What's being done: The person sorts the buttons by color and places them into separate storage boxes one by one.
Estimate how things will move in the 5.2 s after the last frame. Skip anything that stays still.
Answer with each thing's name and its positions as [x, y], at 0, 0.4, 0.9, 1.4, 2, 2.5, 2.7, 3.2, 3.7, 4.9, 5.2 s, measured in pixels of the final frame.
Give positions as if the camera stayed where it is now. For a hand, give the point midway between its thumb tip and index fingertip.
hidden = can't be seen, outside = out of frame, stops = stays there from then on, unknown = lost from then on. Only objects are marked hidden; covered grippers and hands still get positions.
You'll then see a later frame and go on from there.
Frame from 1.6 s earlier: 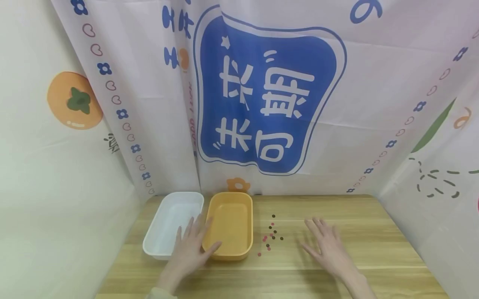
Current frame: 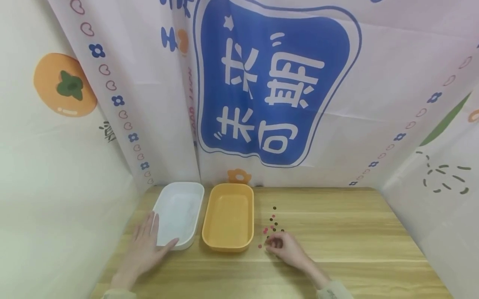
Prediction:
small pink button: [260, 246] [260, 246] [260, 246] [260, 246] [262, 247] [262, 244] [263, 242] [265, 231] [260, 227] [204, 227] [193, 228]
right hand: [260, 246] [256, 246] [256, 247] [253, 248] [255, 247] [256, 245] [257, 243] [261, 232] [252, 229] [198, 229] [187, 230]

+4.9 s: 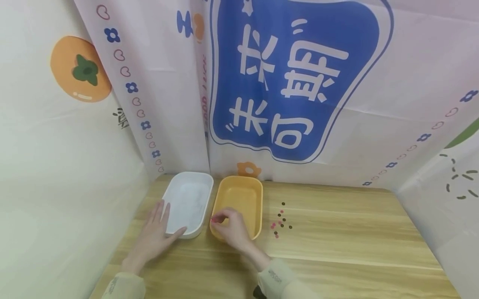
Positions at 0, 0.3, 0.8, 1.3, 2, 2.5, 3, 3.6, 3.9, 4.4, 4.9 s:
small pink button: [213, 219] [202, 219] [196, 223] [197, 223] stops
right hand: [206, 221] [195, 221] [188, 224] [187, 221] [199, 222] [215, 228] [234, 231] [261, 234] [267, 234] [270, 236] [270, 237]

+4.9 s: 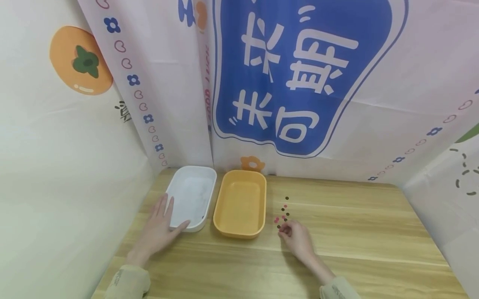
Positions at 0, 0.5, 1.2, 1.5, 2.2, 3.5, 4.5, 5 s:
small pink button: [280, 231] [280, 229] [276, 225] [273, 223] [251, 219] [202, 215] [185, 198] [185, 198]
right hand: [273, 233] [273, 230] [269, 227] [265, 224] [243, 220] [196, 217] [195, 214] [227, 208]

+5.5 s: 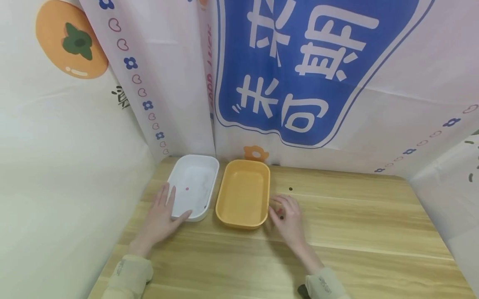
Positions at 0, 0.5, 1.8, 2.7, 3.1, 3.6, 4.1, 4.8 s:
small pink button: hidden hidden [279, 213] [279, 210] [279, 209] [275, 205] [260, 204] [234, 203]
right hand: [264, 203] [272, 209] [272, 213] [271, 210] [272, 209] [267, 206] [251, 205] [225, 205]

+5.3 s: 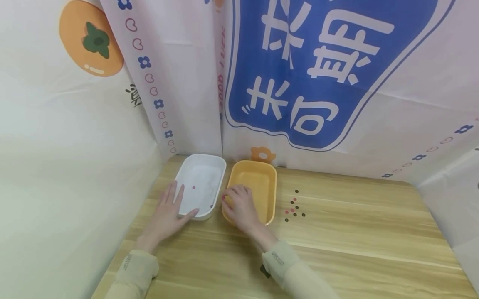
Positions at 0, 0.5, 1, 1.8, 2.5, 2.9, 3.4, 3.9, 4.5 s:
small pink button: [223, 198] [205, 198] [206, 201] [208, 204] stops
right hand: [215, 199] [199, 198] [196, 199] [240, 207] [281, 208] [280, 210] [280, 213] [282, 213] [284, 208]

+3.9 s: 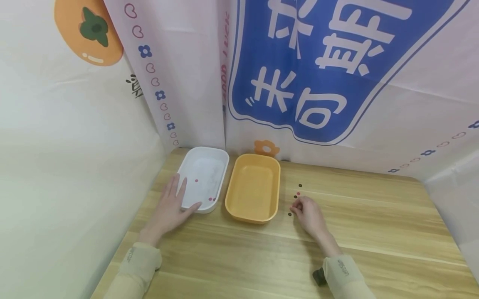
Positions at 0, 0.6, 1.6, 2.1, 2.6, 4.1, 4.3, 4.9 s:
small pink button: [292, 206] [294, 202] [287, 196] [272, 191] [257, 187] hidden hidden [213, 200]
right hand: [285, 209] [287, 203] [278, 197] [265, 190] [250, 186] [198, 190] [202, 190] [243, 197]

